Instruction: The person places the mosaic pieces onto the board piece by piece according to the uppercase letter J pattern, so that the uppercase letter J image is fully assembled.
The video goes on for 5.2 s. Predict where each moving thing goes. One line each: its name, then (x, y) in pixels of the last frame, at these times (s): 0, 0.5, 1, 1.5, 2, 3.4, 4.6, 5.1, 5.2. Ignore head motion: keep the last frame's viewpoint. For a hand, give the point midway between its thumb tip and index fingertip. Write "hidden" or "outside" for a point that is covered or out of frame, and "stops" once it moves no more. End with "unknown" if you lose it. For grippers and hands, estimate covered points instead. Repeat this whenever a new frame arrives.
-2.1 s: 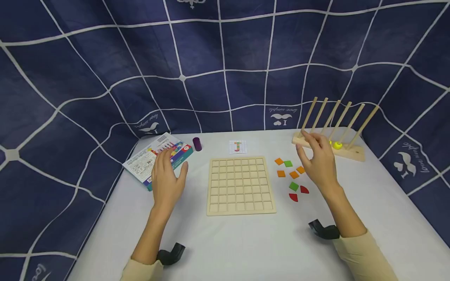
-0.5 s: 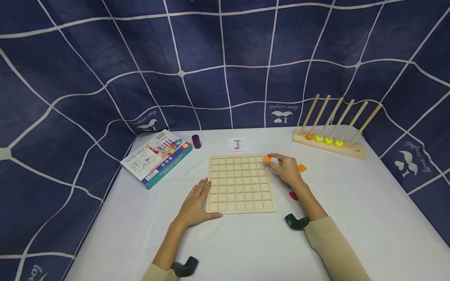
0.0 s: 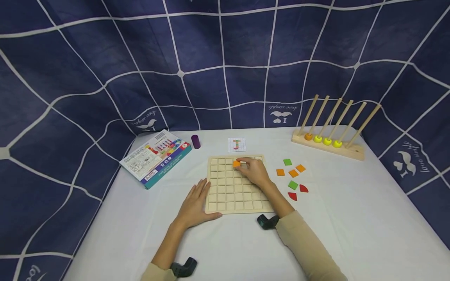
green square tile: (288, 162) (288, 162) (288, 162) (287, 162) (287, 162) (242, 160) (237, 166) stops
right hand: (234, 164) (226, 168) (229, 166) (271, 160) (289, 163) (241, 162) (240, 167) (269, 169) (274, 170)

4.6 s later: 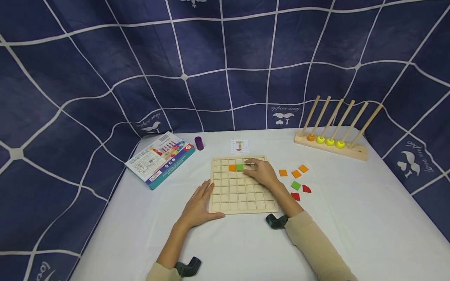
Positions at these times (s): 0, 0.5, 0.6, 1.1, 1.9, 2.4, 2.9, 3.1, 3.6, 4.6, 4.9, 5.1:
orange square tile: (283, 173) (283, 173) (283, 173) (283, 173) (278, 170) (257, 162) (248, 164) stops
right hand: (242, 167) (272, 170) (277, 171) (284, 175) (279, 171) (257, 163) (246, 164) (246, 167) (246, 167) (288, 168) (297, 172) (297, 175)

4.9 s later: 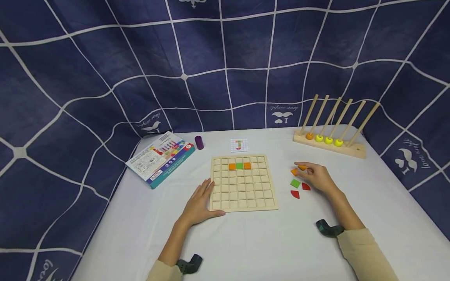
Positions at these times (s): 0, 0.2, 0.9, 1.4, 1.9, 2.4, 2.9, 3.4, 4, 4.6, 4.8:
orange square tile: (295, 172) (295, 172) (290, 168) (260, 168) (240, 171) stops
green square tile: (295, 183) (295, 183) (295, 183) (295, 183) (295, 183) (295, 183) (295, 183) (295, 183) (295, 182) (285, 177) (274, 177)
right hand: (296, 170) (296, 173) (292, 171) (261, 170) (241, 172) (240, 173) (250, 176) (283, 180) (297, 186) (287, 179) (275, 179)

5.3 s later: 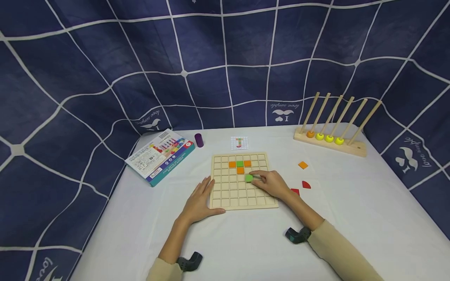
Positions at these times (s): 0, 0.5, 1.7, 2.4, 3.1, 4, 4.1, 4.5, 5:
orange square tile: (303, 165) (303, 165) (303, 165) (303, 165) (303, 165) (265, 173) (258, 178) (244, 184) (242, 184)
right hand: (249, 180) (239, 179) (241, 178) (287, 168) (305, 167) (265, 175) (257, 179) (243, 185) (240, 186)

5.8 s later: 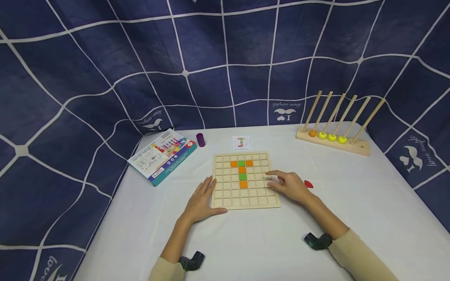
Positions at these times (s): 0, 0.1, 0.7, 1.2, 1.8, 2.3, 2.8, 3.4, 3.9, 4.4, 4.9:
red quarter-circle tile: (309, 184) (309, 184) (308, 184) (298, 173) (297, 175) (299, 178) (288, 177) (247, 191) stops
right hand: (266, 181) (275, 180) (306, 185) (296, 176) (295, 178) (301, 180) (288, 180) (246, 193) (242, 195) (246, 192) (284, 189)

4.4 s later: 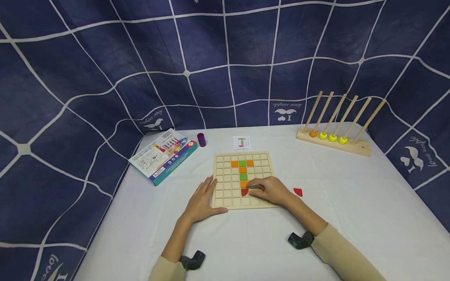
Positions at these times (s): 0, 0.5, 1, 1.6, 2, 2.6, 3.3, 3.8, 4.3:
red quarter-circle tile: (298, 192) (298, 192) (298, 191) (292, 186) (275, 182) (244, 187) (237, 192) stops
right hand: (247, 192) (285, 189) (301, 196) (295, 190) (277, 186) (245, 191) (237, 196) stops

